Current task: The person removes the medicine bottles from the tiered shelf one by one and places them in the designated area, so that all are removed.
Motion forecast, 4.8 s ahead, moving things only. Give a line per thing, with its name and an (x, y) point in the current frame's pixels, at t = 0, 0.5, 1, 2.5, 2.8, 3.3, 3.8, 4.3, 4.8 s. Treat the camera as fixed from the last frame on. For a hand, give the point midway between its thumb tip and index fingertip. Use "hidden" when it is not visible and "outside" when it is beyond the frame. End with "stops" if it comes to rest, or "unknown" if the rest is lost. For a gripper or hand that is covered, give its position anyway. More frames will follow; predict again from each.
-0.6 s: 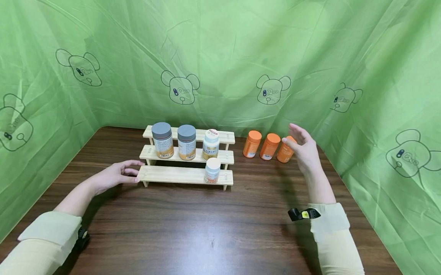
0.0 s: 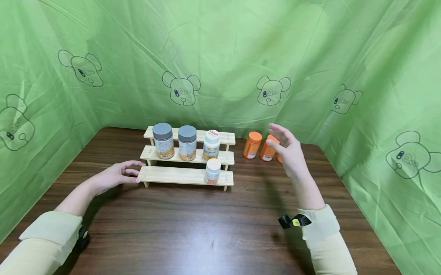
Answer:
white bottle with yellow label: (212, 145) (212, 145) (212, 145) (211, 145) (212, 145) (217, 143) (227, 145) (242, 148) (251, 154)
right hand: (269, 132) (249, 133) (234, 132) (211, 136) (210, 135) (217, 132) (227, 134) (244, 138) (253, 144)

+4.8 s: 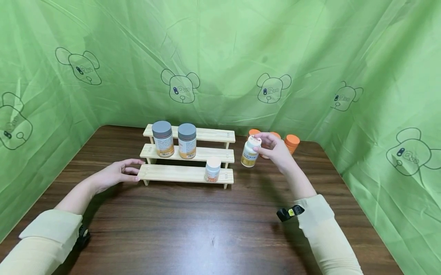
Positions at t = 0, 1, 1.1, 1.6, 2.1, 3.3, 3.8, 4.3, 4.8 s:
right hand: (254, 142) (255, 151) (255, 151) (254, 151) (256, 150) (256, 138) (245, 129) (226, 121) (203, 122)

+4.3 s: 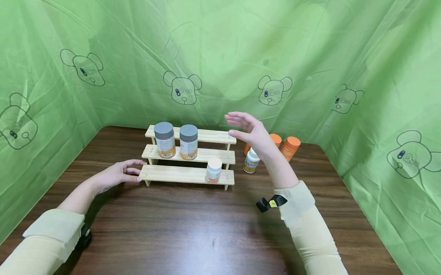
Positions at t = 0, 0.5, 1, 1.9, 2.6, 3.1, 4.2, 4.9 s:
medium gray-lidded bottle: (189, 142) (189, 142) (189, 142) (189, 143) (190, 143) (194, 140) (210, 134) (230, 137)
right hand: (227, 123) (204, 123) (193, 123) (185, 131) (185, 131) (190, 128) (208, 121) (230, 124)

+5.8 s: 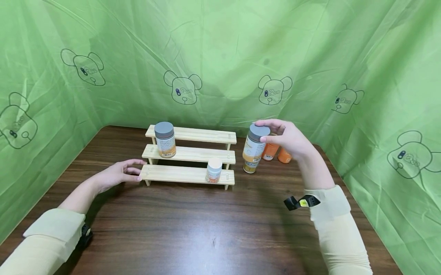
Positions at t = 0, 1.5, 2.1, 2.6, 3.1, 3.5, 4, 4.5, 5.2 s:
medium gray-lidded bottle: (256, 144) (283, 157) (277, 161) (273, 161) stops
right hand: (258, 131) (287, 149) (280, 152) (276, 153) (275, 153) (275, 153) (279, 150) (281, 145) (282, 138)

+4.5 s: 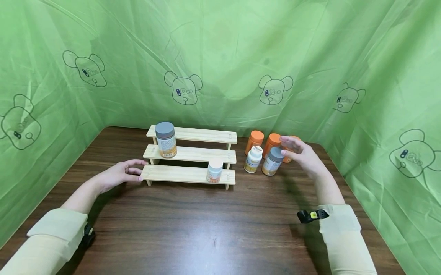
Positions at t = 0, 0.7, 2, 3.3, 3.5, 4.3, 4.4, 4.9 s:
right hand: (282, 144) (282, 137) (242, 118) (181, 126) (176, 125) (168, 129) stops

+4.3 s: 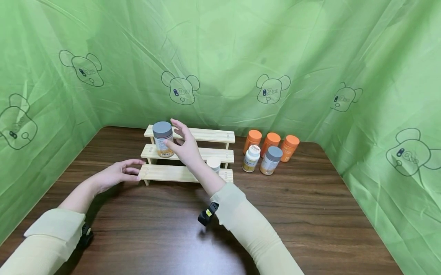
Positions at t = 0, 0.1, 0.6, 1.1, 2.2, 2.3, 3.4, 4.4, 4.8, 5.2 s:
large gray-lidded bottle: (163, 140) (163, 140) (163, 140) (164, 140) (169, 137) (170, 137) (195, 132) (232, 131) (250, 132) (270, 132)
right hand: (165, 129) (164, 130) (162, 130) (162, 132) (166, 127) (168, 127) (195, 120) (236, 119) (256, 121) (279, 122)

